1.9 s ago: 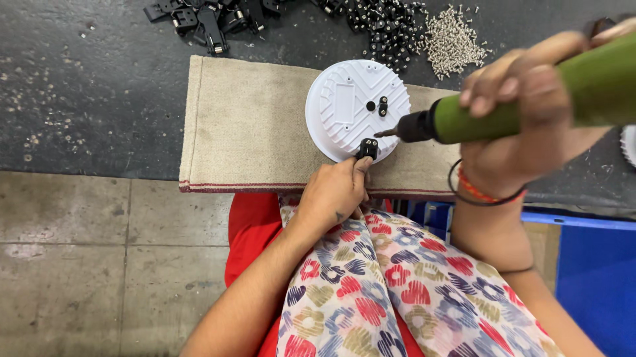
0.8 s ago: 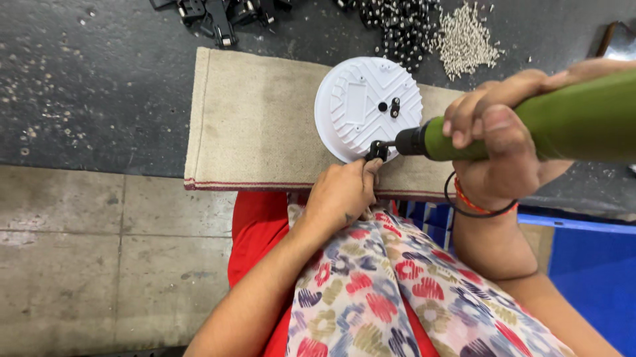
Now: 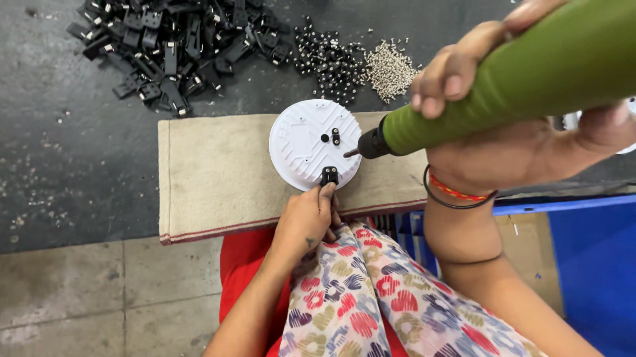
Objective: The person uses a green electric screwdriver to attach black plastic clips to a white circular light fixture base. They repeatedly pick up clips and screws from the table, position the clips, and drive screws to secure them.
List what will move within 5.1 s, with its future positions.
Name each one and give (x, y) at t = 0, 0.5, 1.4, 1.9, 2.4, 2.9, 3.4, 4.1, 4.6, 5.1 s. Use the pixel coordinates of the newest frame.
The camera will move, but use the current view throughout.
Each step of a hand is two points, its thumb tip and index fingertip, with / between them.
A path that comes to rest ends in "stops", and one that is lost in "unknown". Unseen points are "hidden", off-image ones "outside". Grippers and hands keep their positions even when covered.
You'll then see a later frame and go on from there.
green electric screwdriver: (502, 87) (464, 116) (436, 125) (427, 116) (432, 124) (428, 125) (422, 109) (434, 122) (431, 129) (437, 122)
black plastic spring clip: (329, 177) (334, 175) (344, 170) stops
left hand: (332, 185)/(333, 208) (334, 183)/(338, 207) (342, 179)/(347, 201) (341, 178)/(345, 204) (341, 179)/(344, 201) (341, 179)/(345, 202) (342, 179)/(345, 203) (341, 178)/(344, 207) (341, 179)/(345, 201) (341, 180)/(344, 200)
right hand: outside/(514, 47) (592, 147)/(478, 88) (551, 148)/(474, 77) (535, 110)/(454, 64) (547, 132)/(465, 78) (538, 126)/(460, 79) (525, 102)/(442, 70) (533, 99)/(468, 82) (535, 136)/(449, 92) (549, 101)/(476, 82)

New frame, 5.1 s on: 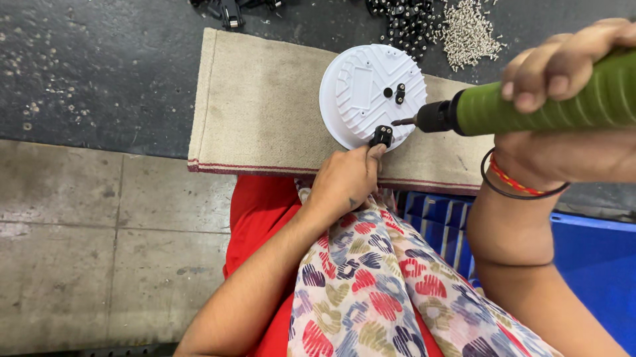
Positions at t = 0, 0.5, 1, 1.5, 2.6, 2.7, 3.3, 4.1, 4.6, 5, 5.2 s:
green electric screwdriver: (522, 104) (518, 113) (517, 114) (520, 99) (519, 102) (520, 105) (518, 108) (530, 87) (536, 90) (562, 54) (617, 71)
white circular light fixture base: (373, 98) (373, 98) (373, 98) (373, 98) (373, 98) (373, 98) (373, 98) (373, 98) (373, 98) (369, 106) (358, 128)
black plastic spring clip: (383, 137) (382, 137) (382, 139) (379, 139) (380, 137) (380, 137) (382, 138) (377, 137) (373, 138) (362, 134) (340, 98)
left hand: (380, 147)/(374, 169) (381, 146)/(374, 168) (379, 148)/(374, 163) (379, 148)/(373, 173) (379, 148)/(374, 172) (380, 148)/(375, 171) (380, 148)/(374, 173) (377, 147)/(370, 173) (373, 148)/(368, 175) (368, 142)/(347, 158) (359, 87)/(299, 99)
right hand: outside/(590, 66) outside/(569, 75) outside/(536, 66) outside/(545, 65) outside/(577, 62) outside/(578, 66) outside/(542, 68) outside/(549, 56) outside/(513, 69) outside/(581, 34) outside

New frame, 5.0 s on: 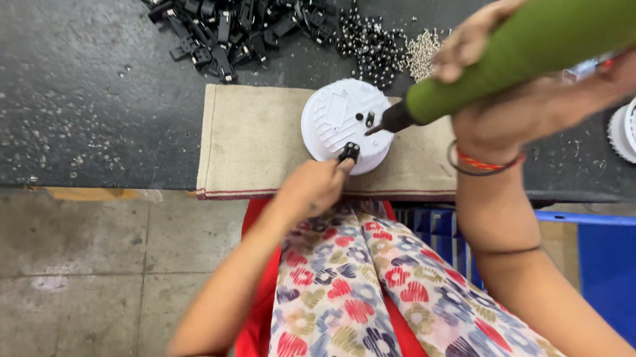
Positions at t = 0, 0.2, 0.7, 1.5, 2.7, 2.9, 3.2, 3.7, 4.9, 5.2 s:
green electric screwdriver: (502, 61) (553, 68) (566, 99) (584, 47) (548, 94) (560, 98) (511, 104) (474, 108) stops
white circular light fixture base: (348, 126) (340, 146) (347, 127) (344, 114) stops
black plastic spring clip: (350, 153) (325, 124) (346, 68) stops
black plastic spring clip: hidden hidden hidden hidden (302, 86) (341, 112) (350, 126) stops
left hand: (354, 159)/(340, 176) (338, 112)/(291, 129) (322, 80)/(316, 74) (308, 105)/(302, 78) (306, 104)/(306, 59) (341, 129)/(343, 96) (355, 143)/(350, 115) (357, 149)/(345, 121) (360, 144)/(346, 113) (361, 144)/(348, 112)
right hand: outside/(495, 43) outside (617, 164)/(537, 78) (383, 119)/(380, 104) (550, 89)/(526, 73) (608, 78)/(595, 59) (539, 64)/(548, 46) (455, 101)/(473, 80) (461, 98)/(489, 74) (445, 101)/(480, 75)

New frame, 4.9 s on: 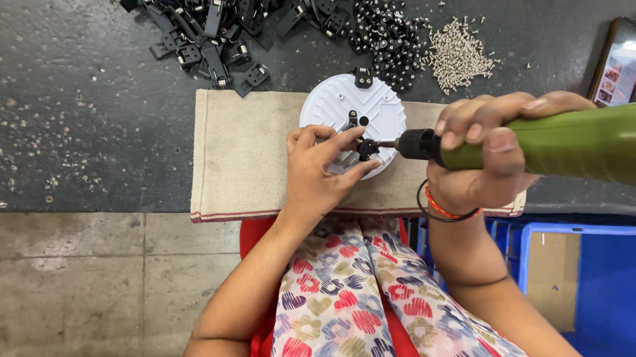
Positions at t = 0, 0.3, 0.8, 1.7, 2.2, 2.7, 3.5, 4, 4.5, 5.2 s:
green electric screwdriver: (522, 146) (520, 149) (520, 147) (516, 145) (517, 151) (507, 152) (580, 160) (623, 197) stops
black plastic spring clip: (366, 149) (366, 147) (366, 148) (368, 147) (368, 148) (367, 147) (407, 215) (421, 243) (372, 223) (366, 232)
left hand: (374, 164)/(360, 129) (375, 164)/(362, 128) (374, 164)/(362, 129) (377, 160)/(364, 127) (377, 162)/(365, 135) (379, 164)/(366, 139) (421, 247)/(405, 208) (430, 277)/(414, 223) (371, 232)/(373, 213) (363, 240)/(364, 229)
right hand: (504, 134)/(541, 106) (486, 138)/(531, 109) (487, 139)/(533, 108) (495, 133)/(533, 109) (499, 143)/(534, 117) (485, 144)/(521, 120) (633, 165)/(631, 121) (588, 257)/(612, 214) (368, 243)/(370, 215) (364, 253)/(378, 242)

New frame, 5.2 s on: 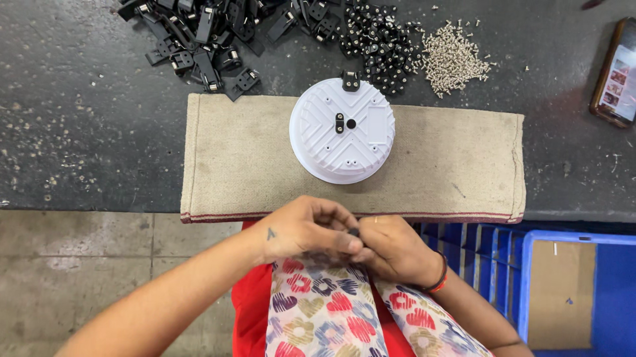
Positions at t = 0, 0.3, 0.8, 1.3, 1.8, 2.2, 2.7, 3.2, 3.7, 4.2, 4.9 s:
black plastic spring clip: (355, 236) (354, 233) (351, 239) (351, 164) (348, 167) (344, 176) (348, 173) (353, 169) (358, 167) (361, 166) (354, 168)
small silver screw: hidden hidden hidden hidden hidden hidden hidden (438, 99) (361, 161) stops
left hand: (350, 244)/(354, 233) (350, 247)/(354, 230) (355, 258)/(343, 242) (357, 180)/(351, 152) (350, 177)/(330, 183) (344, 181)/(340, 202) (348, 179)/(353, 207) (354, 178)/(357, 205) (360, 175)/(361, 205) (363, 175)/(362, 203) (354, 177)/(355, 205)
right hand: (352, 257)/(368, 246) (353, 249)/(366, 238) (348, 253)/(363, 240) (353, 189)/(360, 188) (342, 200)/(356, 209) (354, 215)/(367, 215) (456, 121)/(453, 115) (447, 101)/(445, 93) (376, 166)/(373, 156) (377, 170)/(367, 156) (447, 98)/(445, 90)

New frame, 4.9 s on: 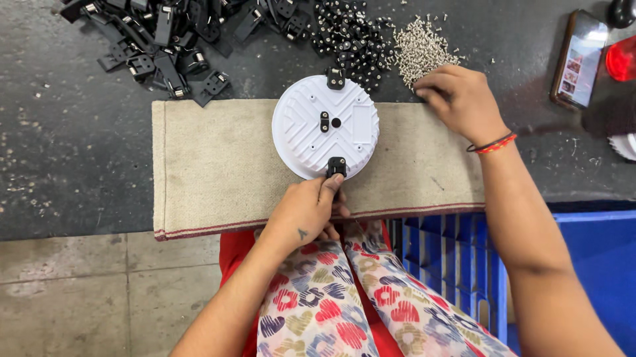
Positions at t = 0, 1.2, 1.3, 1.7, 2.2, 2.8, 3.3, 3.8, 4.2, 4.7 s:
green electric screwdriver: (611, 117) (611, 117) (611, 117) (611, 117) (611, 117) (611, 117) (611, 117) (568, 35) (507, 132) (501, 128)
small silver screw: hidden hidden (413, 85) (383, 102) (363, 126) (338, 157) stops
right hand: (422, 92)/(420, 84) (418, 89)/(419, 84) (419, 89)/(421, 85) (392, 114)/(392, 103) (346, 164)/(350, 151) (345, 159)/(349, 148) (349, 140)/(348, 125) outside (474, 116)/(525, 96) (441, 118)/(493, 101)

